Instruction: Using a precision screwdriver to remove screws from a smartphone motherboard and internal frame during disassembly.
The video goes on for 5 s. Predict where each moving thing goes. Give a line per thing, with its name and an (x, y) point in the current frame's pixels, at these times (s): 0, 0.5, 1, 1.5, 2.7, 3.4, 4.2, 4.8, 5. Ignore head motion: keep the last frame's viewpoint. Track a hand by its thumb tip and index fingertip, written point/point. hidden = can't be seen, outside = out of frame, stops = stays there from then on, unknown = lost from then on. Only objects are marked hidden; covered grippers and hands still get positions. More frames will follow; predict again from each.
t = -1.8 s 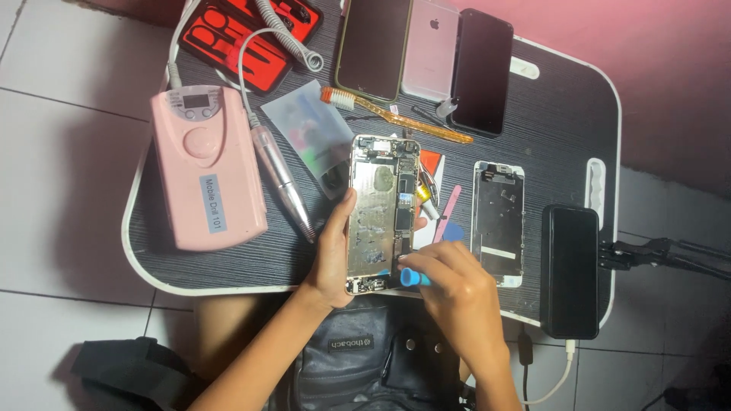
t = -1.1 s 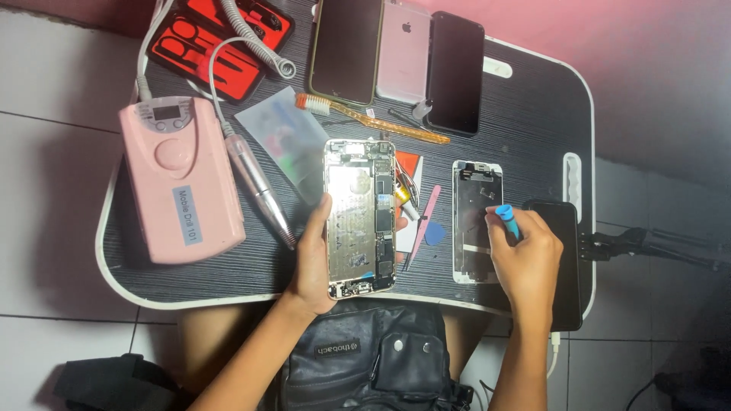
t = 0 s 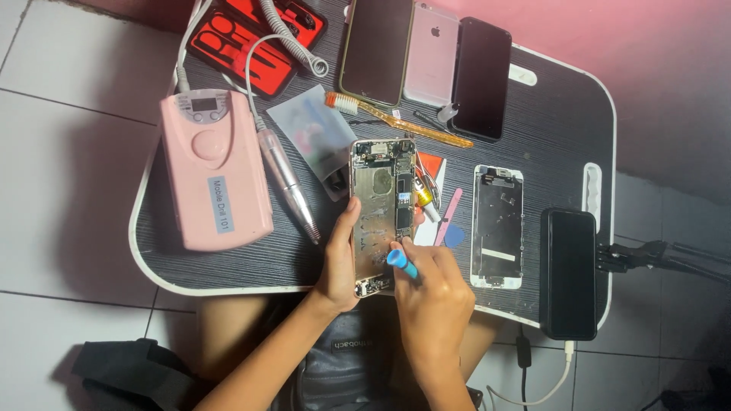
opened smartphone chassis: (382, 216) (385, 217) (386, 218) (382, 214) (380, 220) (370, 213) (359, 208) (352, 216) (353, 218)
blue precision screwdriver: (403, 265) (392, 264) (396, 263) (418, 266) (455, 220) (452, 229) stops
left hand: (354, 203)/(403, 191) (357, 206)/(404, 192) (359, 206)/(404, 193) (353, 206)/(398, 188) (343, 193)/(399, 181) (338, 206)/(387, 183) (327, 220)/(360, 199) (315, 234)/(372, 183) (328, 247)/(359, 220)
right hand: (397, 261)/(406, 243) (393, 259)/(404, 249) (394, 262)/(403, 250) (397, 261)/(402, 249) (449, 231)/(463, 217) (388, 262)/(400, 242) (402, 263)/(402, 250) (433, 251)/(434, 241) (398, 258)/(408, 240)

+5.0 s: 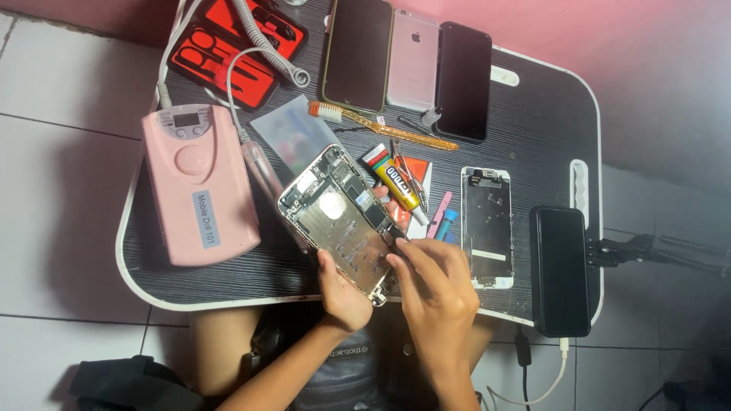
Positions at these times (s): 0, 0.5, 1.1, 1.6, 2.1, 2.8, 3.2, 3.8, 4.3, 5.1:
left hand: (322, 253)/(353, 225) (340, 262)/(375, 237) (337, 264)/(368, 234) (341, 261)/(363, 222) (342, 253)/(371, 201) (334, 252)/(355, 218) (329, 254)/(355, 224) (328, 255)/(353, 218) (307, 241)/(331, 199) (308, 236)/(350, 190)
right hand: (392, 261)/(401, 243) (392, 255)/(397, 246) (386, 252)/(390, 244) (383, 250)/(388, 238) (386, 248)/(394, 230) (376, 255)/(380, 249) (387, 256)/(395, 247) (409, 247)/(408, 240) (442, 249)/(419, 256) (432, 269)/(419, 252)

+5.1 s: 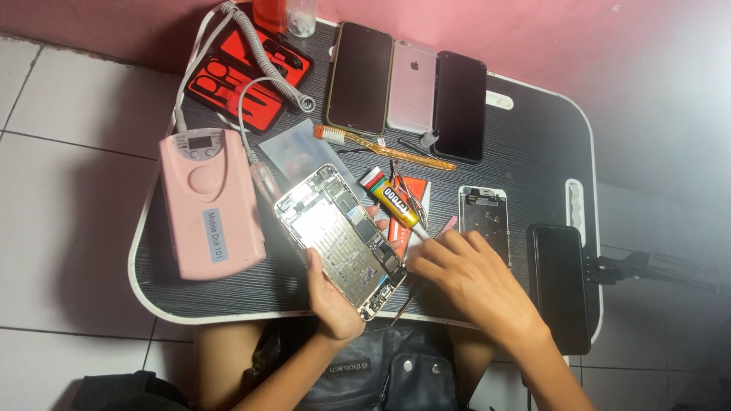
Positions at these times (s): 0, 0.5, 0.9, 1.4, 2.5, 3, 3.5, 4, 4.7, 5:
opened smartphone chassis: (340, 241) (339, 240) (341, 242) (339, 246) (348, 243) (346, 243) (350, 243) (349, 244) (360, 242) (353, 242)
thin dark metal pick: (353, 151) (353, 151) (357, 149) (375, 135) (412, 262) (406, 268) (413, 255) (425, 251) (427, 240) (429, 245)
left hand: (310, 249)/(350, 204) (310, 248)/(348, 204) (314, 250)/(345, 207) (306, 253)/(343, 207) (315, 246)/(372, 211) (315, 249)/(365, 209) (322, 250)/(371, 211) (322, 251)/(370, 212) (326, 245)/(356, 215) (321, 244)/(368, 212)
right hand: (430, 280)/(418, 264) (436, 285)/(415, 265) (362, 153)/(350, 143) (383, 137)/(384, 137) (414, 272)/(427, 268) (413, 275)/(428, 273) (416, 263)/(431, 261) (418, 255)/(430, 253) (415, 240)/(424, 236) (422, 245)/(433, 241)

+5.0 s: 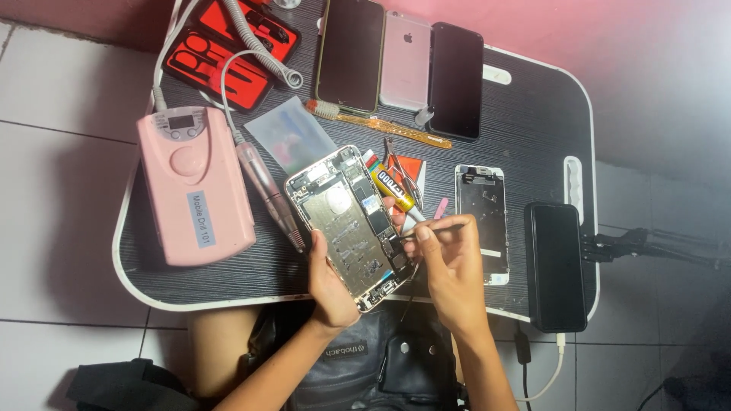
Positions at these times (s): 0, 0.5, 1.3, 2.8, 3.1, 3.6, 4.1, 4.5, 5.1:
opened smartphone chassis: (349, 227) (357, 228) (356, 225) (365, 226) stops
thin dark metal pick: (429, 231) (424, 232) (418, 233) (418, 240) stops
left hand: (315, 229)/(365, 195) (317, 225)/(370, 194) (321, 224)/(368, 190) (325, 218)/(381, 194) (330, 218)/(383, 194) (332, 214)/(395, 201) (332, 213)/(395, 202) (332, 213)/(393, 198) (334, 214)/(389, 193)
right hand: (422, 230)/(433, 225) (423, 228)/(431, 227) (420, 228)/(430, 228) (419, 240)/(428, 243) (421, 236)/(431, 239) (422, 228)/(431, 228) (422, 229)/(433, 228) (435, 235)/(447, 234) (427, 239)/(438, 239)

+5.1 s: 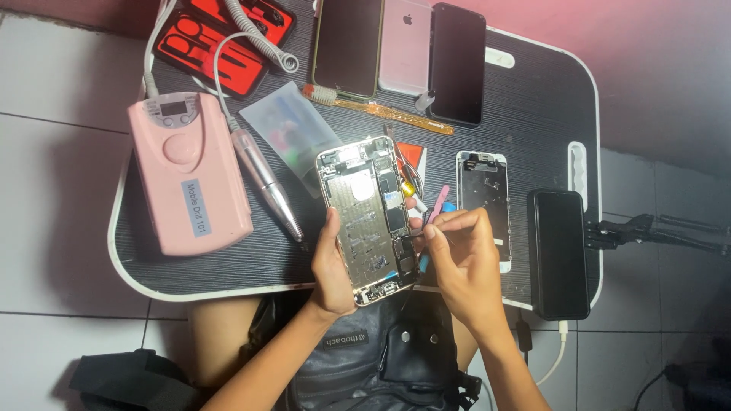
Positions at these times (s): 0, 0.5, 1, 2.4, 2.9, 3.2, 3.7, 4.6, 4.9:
opened smartphone chassis: (367, 220) (367, 219) (371, 225) (343, 221) (345, 219) (368, 216) (377, 216) (366, 217) (356, 225)
thin dark metal pick: (416, 235) (418, 235) (420, 238) (405, 250) (409, 245) (408, 245) hidden hidden hidden
left hand: (330, 207)/(387, 184) (329, 207)/(387, 184) (333, 206)/(395, 193) (305, 232)/(366, 185) (308, 221)/(372, 187) (329, 194)/(390, 175) (329, 184)/(389, 184) (329, 202)/(398, 190) (334, 246)/(384, 207)
right hand: (426, 231)/(437, 231) (429, 231)/(440, 230) (427, 229)/(435, 229) (398, 280)/(408, 246) (408, 255)/(410, 245) (416, 254)/(416, 242) (416, 233)/(411, 242) (418, 259)/(412, 248) (395, 256)/(402, 242)

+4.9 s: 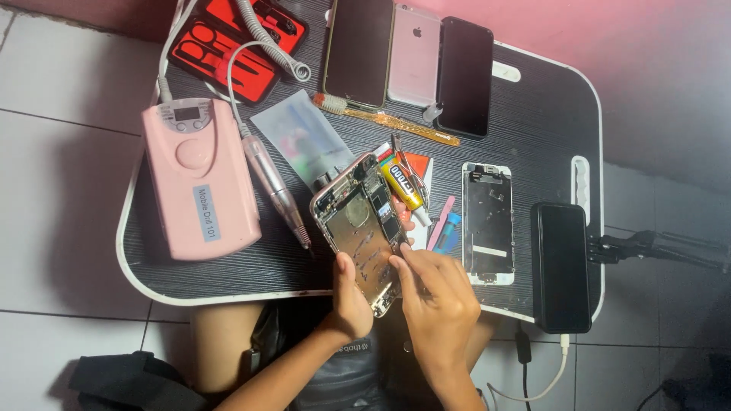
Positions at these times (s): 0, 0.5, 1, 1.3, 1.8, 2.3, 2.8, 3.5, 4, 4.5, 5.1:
opened smartphone chassis: (361, 232) (354, 232) (356, 234) (356, 234) (353, 233) (354, 228) (365, 224) (374, 228) (395, 214) (391, 215) (389, 216)
left hand: (339, 252)/(389, 215) (343, 268)/(365, 232) (346, 260)/(378, 220) (345, 251)/(378, 211) (340, 257)/(381, 212) (326, 244)/(376, 203) (319, 212)/(378, 185) (359, 227)/(404, 201) (418, 270)/(375, 194) (400, 257)/(378, 195) (397, 257)/(376, 195)
right hand: (398, 263)/(405, 250) (385, 265)/(389, 256) (389, 258)/(394, 247) (387, 259)/(396, 244) (385, 256)/(393, 242) (401, 259)/(407, 251) (430, 269)/(432, 260) (417, 274)/(418, 261) (417, 271)/(418, 250) stops

